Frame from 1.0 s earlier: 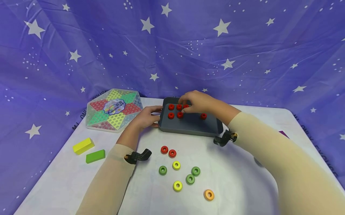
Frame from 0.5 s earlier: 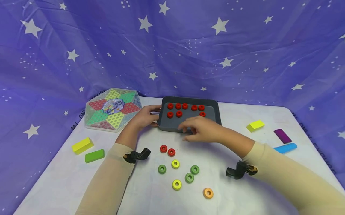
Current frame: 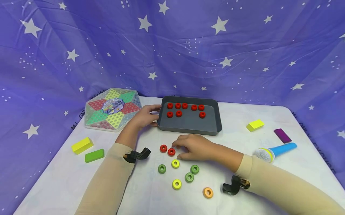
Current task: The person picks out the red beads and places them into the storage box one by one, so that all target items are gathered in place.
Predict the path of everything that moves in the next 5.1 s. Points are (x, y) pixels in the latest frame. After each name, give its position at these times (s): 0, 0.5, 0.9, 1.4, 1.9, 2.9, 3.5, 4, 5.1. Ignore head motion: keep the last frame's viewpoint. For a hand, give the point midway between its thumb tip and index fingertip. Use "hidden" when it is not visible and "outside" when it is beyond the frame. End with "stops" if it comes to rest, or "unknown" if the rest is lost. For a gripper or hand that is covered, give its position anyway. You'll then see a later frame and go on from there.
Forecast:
red ring bead: (171, 152) (172, 152) (184, 140) (193, 113) (188, 111) stops
red ring bead: (163, 149) (163, 149) (163, 149) (163, 149) (163, 149) (163, 149) (163, 149) (167, 149) (197, 111)
right hand: (176, 155) (173, 156) (185, 142) (194, 115) (188, 112) (180, 120) (169, 151) (167, 152) (198, 113)

